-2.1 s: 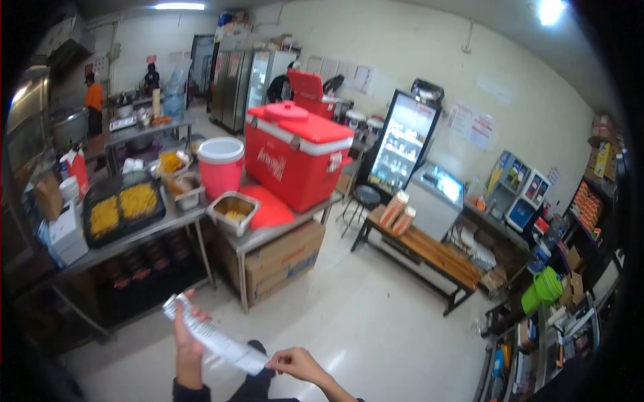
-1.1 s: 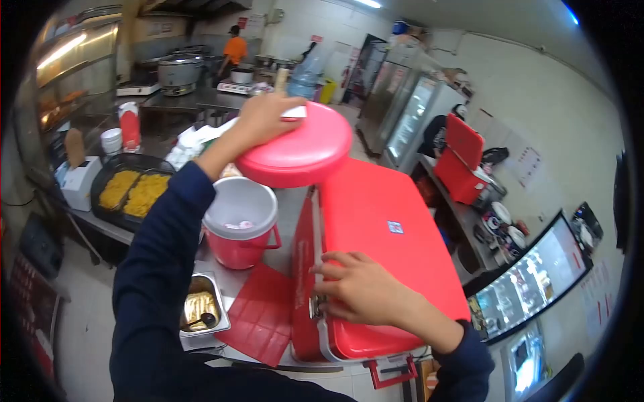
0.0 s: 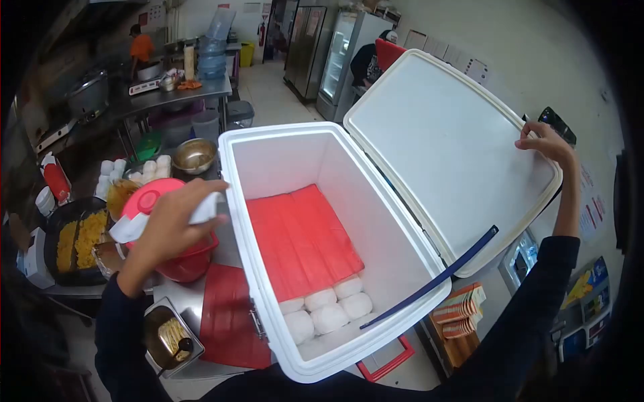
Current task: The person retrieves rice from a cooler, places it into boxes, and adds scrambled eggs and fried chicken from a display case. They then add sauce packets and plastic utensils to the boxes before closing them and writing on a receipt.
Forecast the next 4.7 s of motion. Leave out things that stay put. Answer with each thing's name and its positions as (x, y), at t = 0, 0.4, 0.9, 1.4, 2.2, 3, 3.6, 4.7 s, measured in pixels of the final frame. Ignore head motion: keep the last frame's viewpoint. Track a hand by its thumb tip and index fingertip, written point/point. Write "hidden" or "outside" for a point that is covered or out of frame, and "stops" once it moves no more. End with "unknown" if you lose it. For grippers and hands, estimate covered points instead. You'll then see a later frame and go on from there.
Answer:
white paper receipts: (141, 225) (216, 182) (225, 166) (212, 146) hidden hidden hidden hidden
red cover sheet: (302, 239) (298, 247) (316, 173) (295, 157) (266, 188) hidden hidden hidden
wrapped rice ball: hidden hidden (316, 265) (311, 264) (274, 284) hidden hidden hidden
left hand: (220, 224)/(224, 189) (303, 203)/(312, 182) (294, 170)/(306, 149) (266, 135)/(282, 118) (73, 342)/(53, 319) unknown
right hand: (522, 149)/(529, 141) (342, 274)/(311, 263) (340, 162)/(346, 157) (324, 275)/(315, 255) (307, 275)/(281, 248) unknown

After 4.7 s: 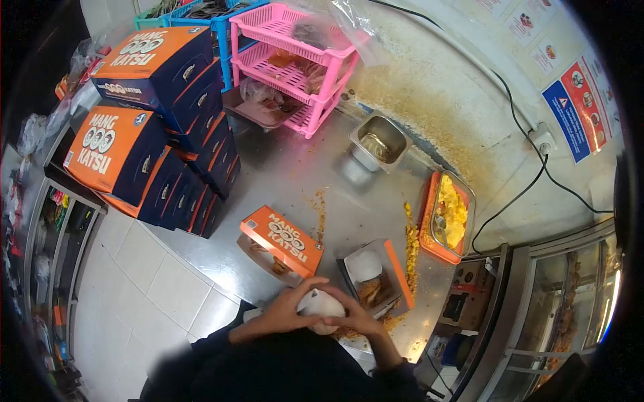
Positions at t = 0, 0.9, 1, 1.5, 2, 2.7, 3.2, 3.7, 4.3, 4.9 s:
white paper receipts: (253, 316) (208, 244) (205, 245) (244, 239) (231, 258) (234, 256) (240, 272) (250, 227) (265, 189) (252, 209)
wrapped rice ball: (322, 310) (280, 234) (272, 233) (268, 246) (275, 246) (284, 246) stops
orange and navy takeout box: (281, 245) (302, 230) (297, 231) (295, 238) (301, 240) (298, 236) (298, 236) (298, 236) (303, 231) (297, 235)
metal serving spoon: hidden hidden hidden hidden hidden (443, 225) (456, 224) (432, 234) (314, 246) (450, 239)
left hand: (317, 316)/(323, 279) (258, 240)/(262, 218) (251, 239)/(258, 219) (254, 237)/(253, 229) (225, 214)/(254, 208) (222, 230)/(225, 205) (223, 247)/(220, 220) (257, 230)/(258, 202) (281, 189)/(281, 182) (260, 212)/(268, 204)
right hand: (325, 318)/(320, 291) (278, 246)/(288, 218) (275, 241)/(282, 212) (277, 245)/(275, 224) (274, 241)/(272, 227) (447, 234)/(454, 237) (452, 230)/(451, 232) (437, 231)/(432, 236) (321, 263)/(320, 259) (452, 255)/(451, 254)

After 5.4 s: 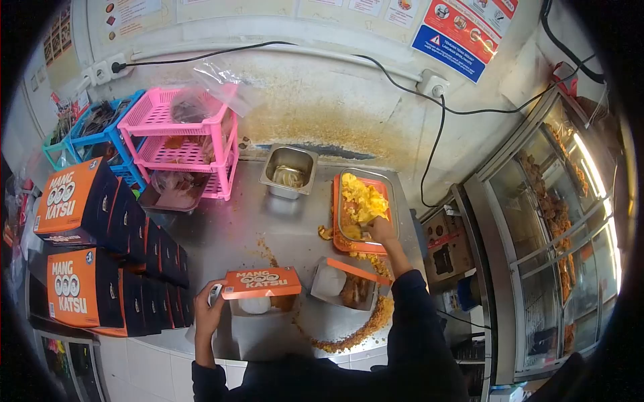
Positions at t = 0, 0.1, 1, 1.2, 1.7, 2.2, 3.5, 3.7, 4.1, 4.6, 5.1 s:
white paper receipts: (214, 294) (213, 294) (245, 290) (254, 282) (266, 278) (270, 274) (300, 260) (299, 256) (264, 261) (258, 271) (248, 276)
orange and navy takeout box: (262, 290) (261, 291) (287, 285) stops
metal serving spoon: (360, 231) (351, 230) (370, 216) (363, 218) (367, 210) (350, 216) (338, 222) (357, 216) (387, 279) (352, 296) (411, 251)
left hand: (224, 296)/(225, 283) (220, 299)/(222, 282) (313, 276)/(322, 255) (318, 276)/(328, 252) (326, 277)/(333, 258) (330, 279)/(338, 258) (323, 241)/(326, 233) (321, 242)/(322, 231) (331, 264)/(337, 252) (332, 253)/(329, 242) (321, 266)/(317, 256)
right hand: (366, 230)/(368, 230) (360, 229)/(361, 228) (361, 228)/(363, 232) (362, 224)/(363, 226) (363, 222)/(364, 223) (356, 221)/(359, 222) (351, 219)/(347, 222) (371, 217)/(368, 221) (405, 284)/(403, 291) (355, 321)/(355, 307) (416, 269)/(411, 268)

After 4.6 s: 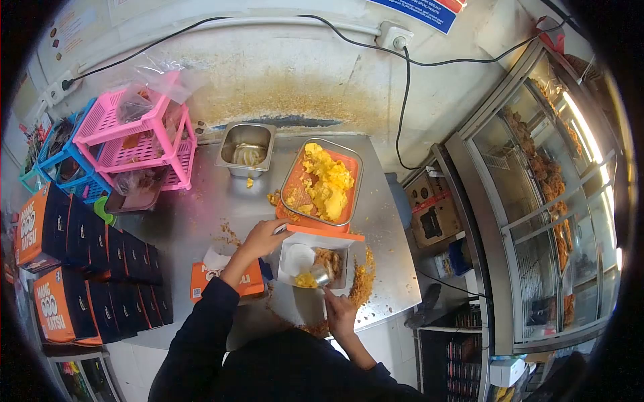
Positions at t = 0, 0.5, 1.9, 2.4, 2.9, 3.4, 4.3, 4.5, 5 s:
white paper receipts: (217, 260) (204, 268) (179, 352) outside (56, 338) (42, 281) (33, 155) (29, 159) hidden
orange and navy takeout box: (229, 280) (229, 280) (190, 333) (123, 392) (60, 327) (54, 280) stops
orange and navy takeout box: (316, 257) (316, 266) (285, 299) (186, 370) (83, 318) (61, 274) (58, 271) stops
metal serving spoon: (320, 277) (375, 226) (292, 194) hidden hidden hidden hidden hidden hidden
left hand: (292, 233)/(290, 221) (277, 250)/(274, 239) (181, 352)/(178, 345) (121, 401)/(114, 393) (57, 336)/(54, 329) (41, 283)/(42, 279) (51, 150)/(52, 136) (47, 145)/(47, 137) unknown
right hand: (327, 303)/(325, 289) (384, 246)/(380, 244) (322, 310)/(320, 299) (216, 381)/(216, 364) (98, 319)/(99, 313) (82, 266)/(81, 253) (147, 157)/(157, 169) (152, 169)/(155, 175) (112, 182)/(115, 181)

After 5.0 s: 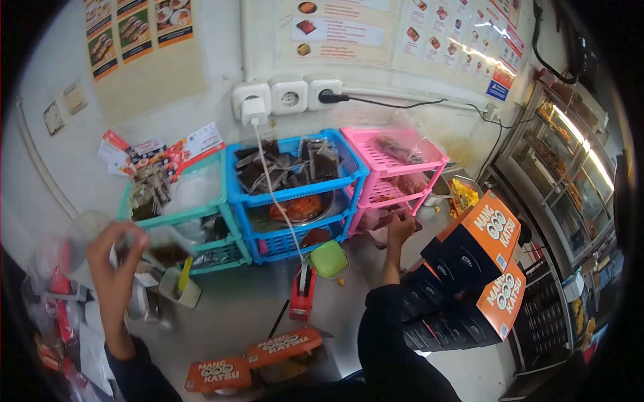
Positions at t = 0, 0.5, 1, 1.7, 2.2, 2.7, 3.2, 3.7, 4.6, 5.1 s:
white paper receipts: (125, 244) outside (199, 376) (219, 391) (153, 377) (100, 382) (103, 368) (83, 348) outside hidden
orange and navy takeout box: (218, 376) (218, 376) (228, 376) (199, 378) stops
dark sauce packet: (164, 251) outside (241, 376) hidden hidden hidden hidden hidden hidden hidden
reddish-brown sauce packet: (387, 223) (377, 229) (307, 360) (302, 350) (302, 350) hidden hidden hidden hidden hidden
clear packet of green garnish: hidden hidden hidden hidden hidden hidden (109, 256) (66, 248) outside hidden
left hand: (140, 240)/(135, 235) outside (213, 375)/(210, 375) (175, 371)/(193, 355) (131, 365)/(140, 354) (86, 371)/(88, 370) (93, 362)/(94, 355) (76, 336)/(82, 336) outside unknown
right hand: (391, 214)/(392, 213) (384, 217)/(387, 215) (313, 355)/(311, 355) outside outside/(183, 396) (100, 269)/(97, 266) (112, 259)/(110, 255) (72, 241)/(70, 239) outside unknown

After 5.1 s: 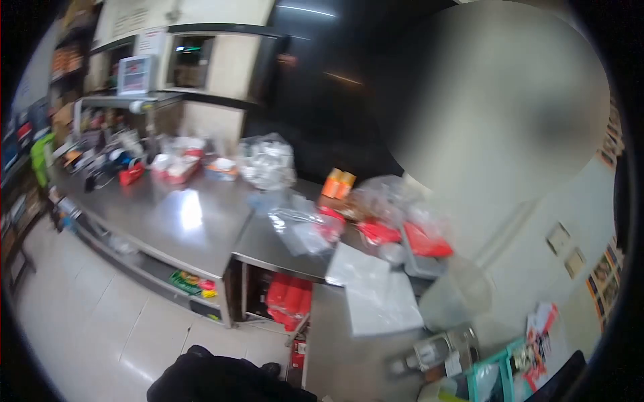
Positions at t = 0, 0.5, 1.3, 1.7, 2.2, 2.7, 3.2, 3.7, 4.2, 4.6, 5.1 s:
white paper receipts: hidden hidden (349, 369) (372, 378) (357, 366) outside outside outside outside (382, 396) (386, 393)

